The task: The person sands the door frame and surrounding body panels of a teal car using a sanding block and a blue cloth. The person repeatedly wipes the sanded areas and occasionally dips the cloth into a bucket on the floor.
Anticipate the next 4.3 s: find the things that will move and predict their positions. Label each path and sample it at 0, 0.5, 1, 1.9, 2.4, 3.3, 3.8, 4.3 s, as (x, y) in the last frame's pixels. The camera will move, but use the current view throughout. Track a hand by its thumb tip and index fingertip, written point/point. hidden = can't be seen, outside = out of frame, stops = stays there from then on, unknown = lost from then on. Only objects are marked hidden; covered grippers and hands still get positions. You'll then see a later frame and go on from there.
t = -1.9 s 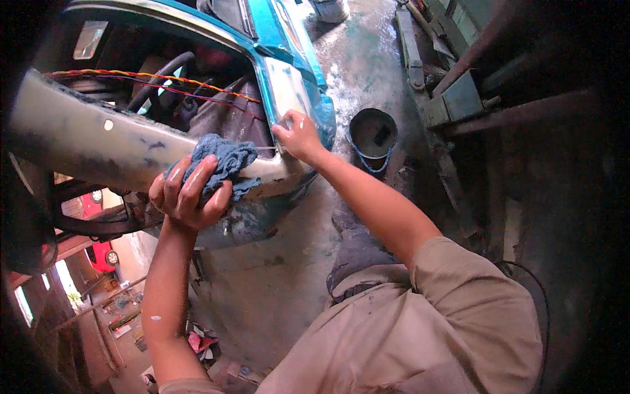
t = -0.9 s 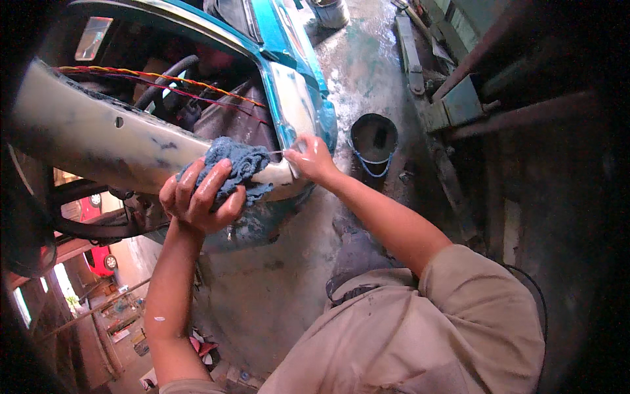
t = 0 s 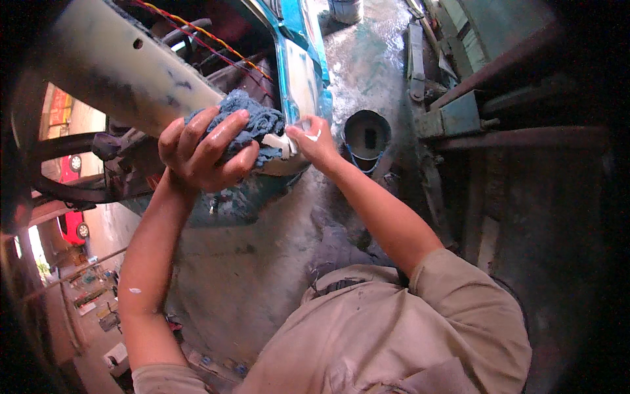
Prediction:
small gray sandpaper block: hidden (296, 103) (293, 70) (292, 146) (290, 137) (271, 131) (284, 141) (284, 139)
left hand: (244, 142)/(248, 145) (240, 142)/(245, 146) (238, 141)/(243, 144) (239, 152)/(237, 139) (239, 151)/(233, 142) (230, 147)/(235, 147) (237, 153)/(230, 145) (238, 156)/(229, 144)
right hand: (286, 130)/(296, 127) (284, 109)/(295, 108) (288, 75)/(291, 65) (291, 153)/(277, 144) (300, 139)/(290, 130) (267, 138)/(259, 125) (287, 143)/(282, 136) (289, 141)/(284, 134)

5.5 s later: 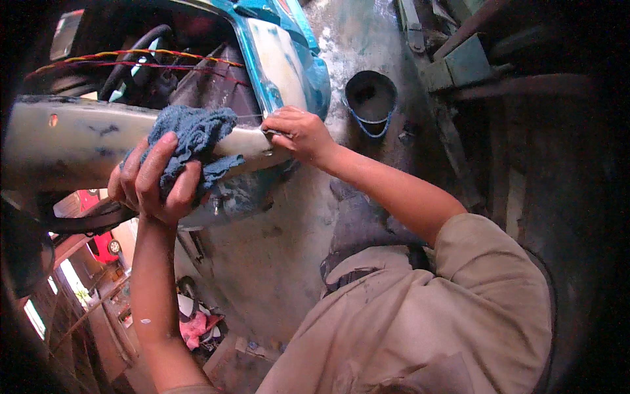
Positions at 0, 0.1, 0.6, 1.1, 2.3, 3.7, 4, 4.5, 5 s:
small gray sandpaper block: (277, 133) (274, 129) (279, 127) hidden (75, 104) hidden hidden (234, 117) outside
right hand: (271, 136)/(263, 123) (274, 131)/(265, 121) (271, 131)/(263, 123) (240, 128)/(232, 124) (70, 112)/(65, 103) unknown

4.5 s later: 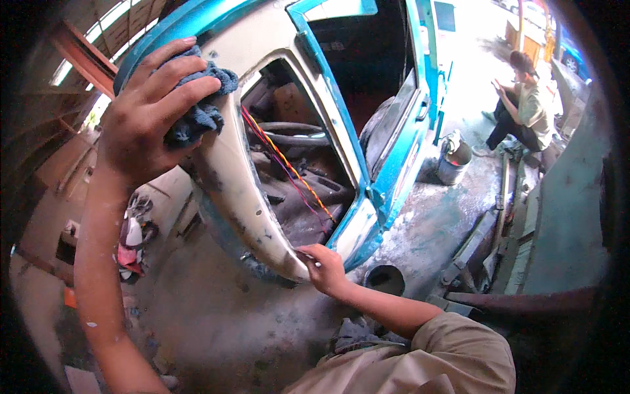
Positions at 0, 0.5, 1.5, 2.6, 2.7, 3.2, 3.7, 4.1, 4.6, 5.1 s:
blue cloth: (202, 103) (215, 92) (238, 14) (238, 18) (240, 20) hidden hidden hidden hidden hidden
small gray sandpaper block: (307, 258) (387, 201) (283, 59) hidden hidden (286, 59) hidden hidden hidden hidden
left hand: (187, 116)/(210, 81) (207, 97)/(218, 77) (242, 17)/outside outside (270, 4)/outside (276, 4)/outside unknown
right hand: (308, 255)/(300, 244) (383, 187)/(385, 185) (293, 57)/(280, 53) (265, 76)/(247, 75) (263, 78)/(244, 78) (279, 63)/(260, 60) (269, 71)/(241, 74) (269, 71)/(245, 70) (256, 86)/(236, 82) (266, 70)/(247, 74)

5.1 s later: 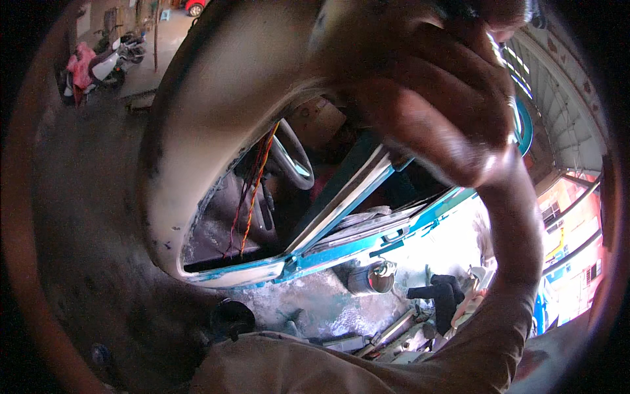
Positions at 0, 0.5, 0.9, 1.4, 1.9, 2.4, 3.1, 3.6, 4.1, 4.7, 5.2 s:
blue cloth: hidden hidden hidden hidden hidden hidden hidden hidden (429, 27) (217, 293) (265, 290)
small gray sandpaper block: hidden hidden hidden hidden hidden (331, 131) hidden hidden hidden (248, 288) (251, 278)
right hand: (371, 105)/(366, 91) (368, 105)/(345, 95) (362, 110)/(339, 84) (340, 119)/(310, 77) (379, 116)/(362, 82) (337, 110)/(312, 92) (327, 109)/(358, 97) (250, 181)/(281, 180) (256, 311)/(258, 309) (250, 289)/(249, 264) (262, 295)/(261, 275)

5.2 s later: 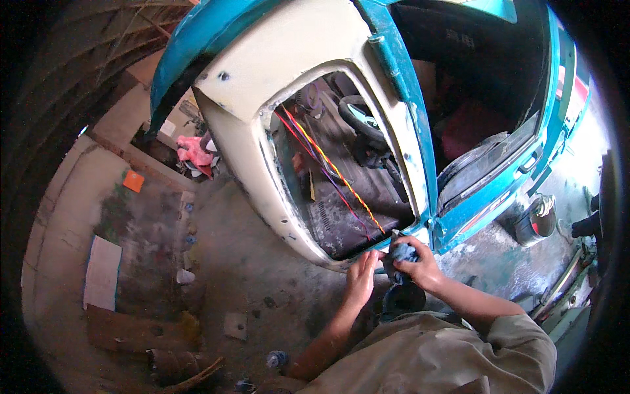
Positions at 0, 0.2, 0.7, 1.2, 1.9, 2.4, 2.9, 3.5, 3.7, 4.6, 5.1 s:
blue cloth: (400, 258) (388, 274) (397, 260) (423, 255) (427, 257) (431, 259) (431, 260) (433, 256) (434, 258) (428, 265) (424, 263)
small gray sandpaper block: (386, 250) (377, 245) (326, 247) (264, 181) (249, 160) (242, 164) (244, 153) (251, 168) (249, 130) (280, 101) (328, 82)
left hand: (375, 254)/(384, 255) (378, 251)/(384, 249) (324, 250)/(315, 243) (259, 178)/(245, 174) (239, 145)/(226, 145) (249, 143)/(228, 139) (256, 125)/(239, 126) (259, 139)/(249, 147) (258, 120)/(249, 114) (273, 86)/(276, 84) (305, 70)/(319, 59)
right hand: (397, 264)/(394, 245) (392, 280)/(383, 236) (401, 272)/(397, 227) (425, 264)/(423, 225) (429, 269)/(429, 229) (431, 269)/(432, 230) (433, 271)/(433, 232) (435, 268)/(437, 228) (436, 268)/(438, 229) (429, 276)/(432, 238) (426, 275)/(428, 237)

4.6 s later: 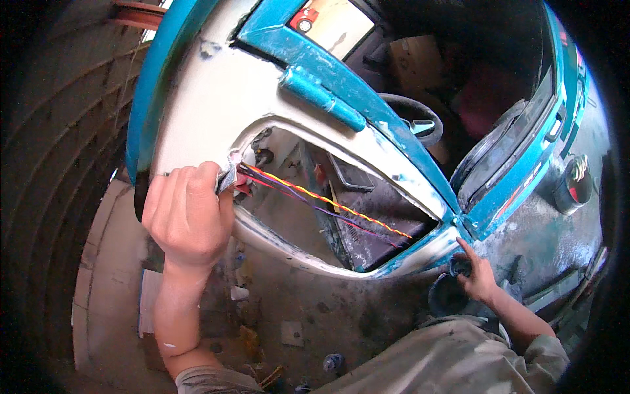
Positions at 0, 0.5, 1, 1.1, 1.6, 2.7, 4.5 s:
small gray sandpaper block: (227, 174) (264, 140) (282, 129) (249, 148) (243, 154) (272, 142) (253, 160)
left hand: (218, 160)/(215, 161) (237, 136)/(243, 123) (247, 129)/(248, 117) (234, 142)/(233, 132) (233, 153)/(222, 149) (235, 146)/(238, 141) (229, 167)/(230, 162)

